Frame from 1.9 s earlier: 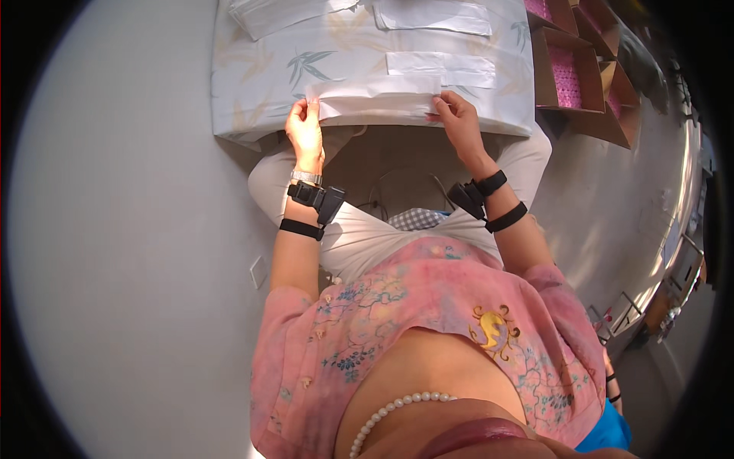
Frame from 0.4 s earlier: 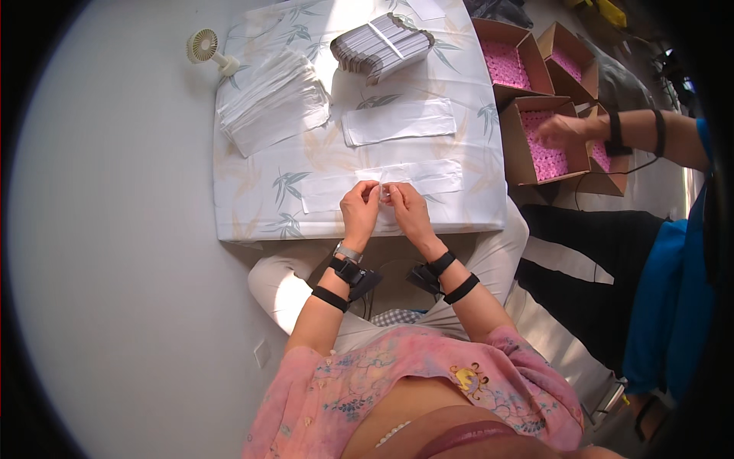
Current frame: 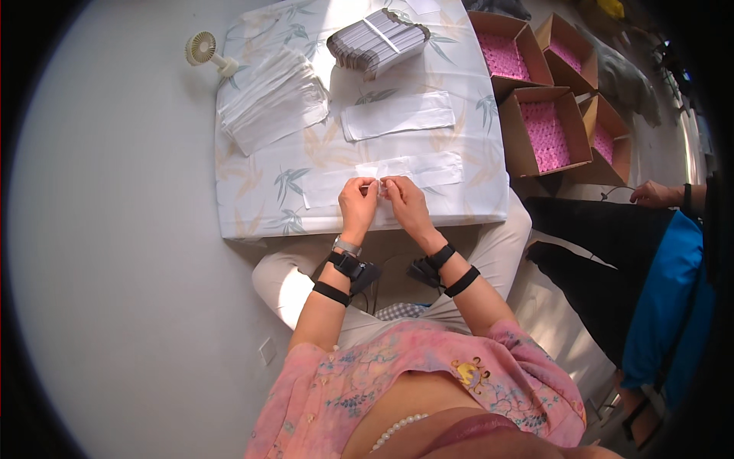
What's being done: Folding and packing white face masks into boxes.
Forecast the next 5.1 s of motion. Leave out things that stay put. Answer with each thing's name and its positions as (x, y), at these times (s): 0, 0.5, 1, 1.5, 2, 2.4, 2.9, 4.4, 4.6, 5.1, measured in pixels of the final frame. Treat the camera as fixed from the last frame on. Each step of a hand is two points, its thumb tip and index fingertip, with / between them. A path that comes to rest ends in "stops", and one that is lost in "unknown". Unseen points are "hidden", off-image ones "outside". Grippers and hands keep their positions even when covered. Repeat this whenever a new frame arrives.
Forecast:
left hand: (375, 182)/(373, 183) (377, 180)/(373, 183) (390, 186)/(387, 182) (388, 190)/(386, 182) (388, 191)/(387, 185) (394, 194)/(390, 186) (394, 193)/(392, 187) (388, 182)/(384, 183) stops

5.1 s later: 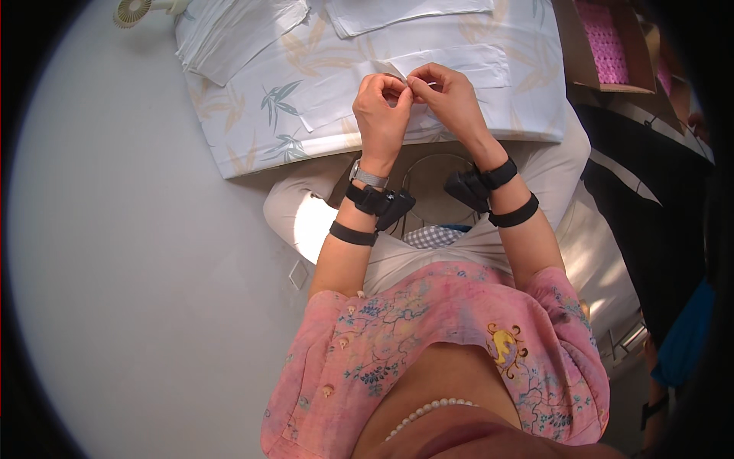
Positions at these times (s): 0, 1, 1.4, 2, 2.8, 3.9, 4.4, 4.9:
left hand: (409, 89)/(402, 88) (409, 83)/(392, 75) (383, 74)/(385, 76) (384, 69)/(380, 81) (405, 92)/(396, 73) (404, 78)/(400, 76) (406, 80)/(397, 80) (405, 88)/(398, 80)
right hand: (408, 79)/(407, 81) (402, 71)/(402, 69) (400, 72)/(395, 69) (398, 77)/(394, 68) (420, 82)/(410, 70) (416, 87)/(410, 77) stops

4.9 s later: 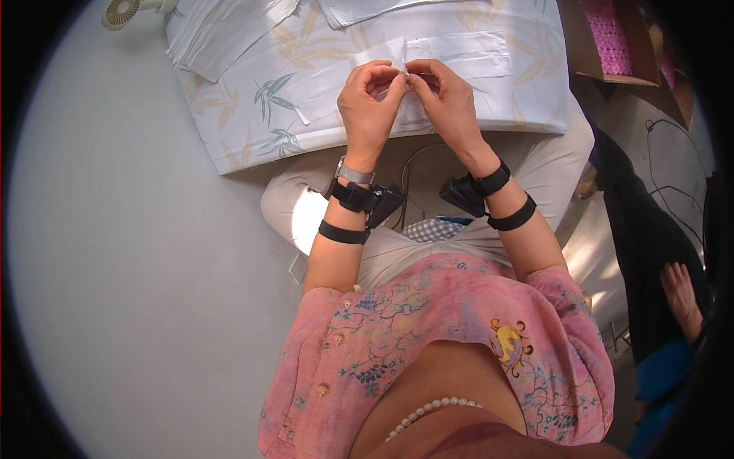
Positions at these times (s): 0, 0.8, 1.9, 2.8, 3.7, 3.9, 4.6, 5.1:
left hand: (401, 78)/(394, 70) (398, 76)/(397, 68) (401, 75)/(396, 71) (387, 66)/(380, 63) (359, 77)/(356, 76) (352, 83)/(348, 80) (327, 93)/(324, 92) (318, 98)/(314, 96)
right hand: (412, 78)/(410, 67) (412, 80)/(412, 68) (418, 74)/(417, 71) (417, 77)/(416, 73) (421, 67)/(428, 69) (423, 70)/(429, 74) (431, 74)/(438, 76) (433, 71)/(440, 72)

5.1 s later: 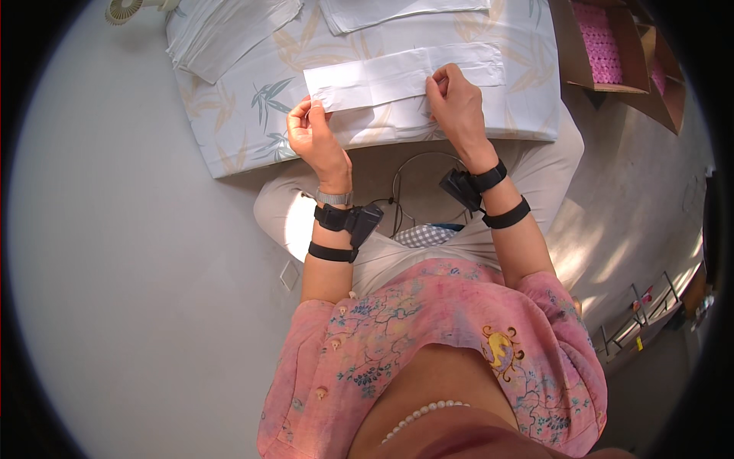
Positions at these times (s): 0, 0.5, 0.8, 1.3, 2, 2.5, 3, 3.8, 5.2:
left hand: (315, 103)/(311, 101) (313, 106)/(309, 104) (315, 103)/(311, 102) (308, 106)/(305, 104) (306, 122)/(286, 113) (371, 111)/(347, 53) (371, 104)/(354, 41) (440, 119)/(433, 80) (376, 73)/(375, 74)
right hand: (428, 79)/(435, 81) (430, 80)/(440, 70) (407, 103)/(399, 86) (409, 104)/(399, 86) (411, 102)/(400, 84) (489, 81)/(497, 57) (494, 75)/(512, 62) (496, 74)/(507, 69) (424, 124)/(424, 97)

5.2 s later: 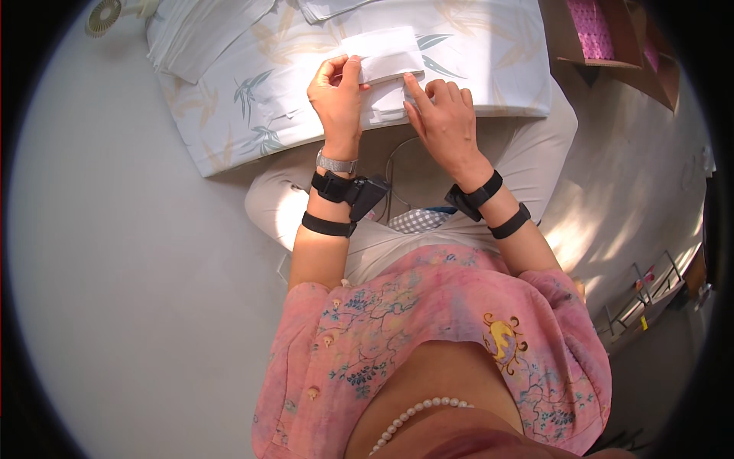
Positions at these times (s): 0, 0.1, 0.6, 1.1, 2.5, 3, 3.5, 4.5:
long white fabric strip: (374, 62) (370, 63) (365, 65) (358, 65) (347, 66) (339, 71) stops
left hand: (355, 58)/(355, 59) (353, 61)/(352, 63) (346, 67)/(341, 68) (348, 67)/(342, 67) (348, 71)/(335, 66) (371, 78)/(361, 53) (404, 94)/(398, 59) (416, 105)/(418, 70)
right hand: (409, 106)/(406, 78) (410, 106)/(408, 79) (412, 108)/(409, 81) (402, 85)/(406, 49) (404, 84)/(404, 48) (404, 84)/(402, 48) (435, 64)/(425, 33) (416, 54)/(406, 32)

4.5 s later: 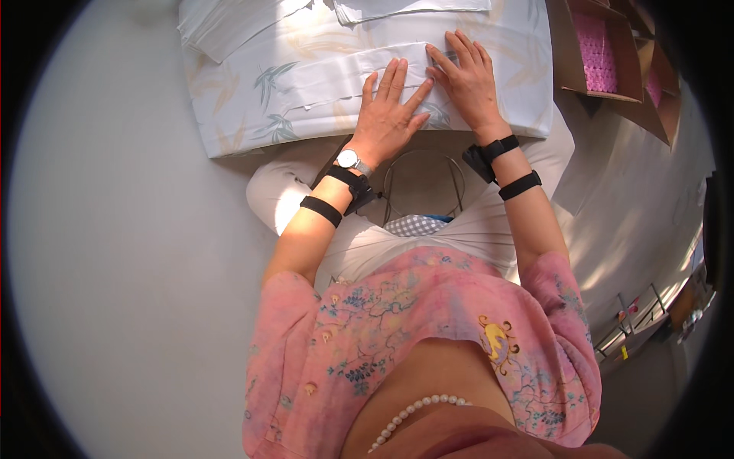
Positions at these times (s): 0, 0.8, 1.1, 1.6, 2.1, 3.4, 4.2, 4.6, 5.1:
long white fabric strip: (359, 75) (357, 69) (357, 71) (341, 74) (349, 64) (401, 64) (409, 62) stops
left hand: (427, 115)/(433, 82) (294, 94)/(281, 97) (296, 82)/(291, 85) (376, 103)/(363, 91) (384, 113)/(359, 87) unknown
right hand: (433, 68)/(427, 46) (433, 75)/(432, 43) (394, 76)/(404, 36) (345, 48)/(355, 46) (345, 29)/(349, 24) (479, 32)/(474, 31) (485, 41)/(485, 44) (485, 44)/(485, 48) (487, 51)/(491, 56)

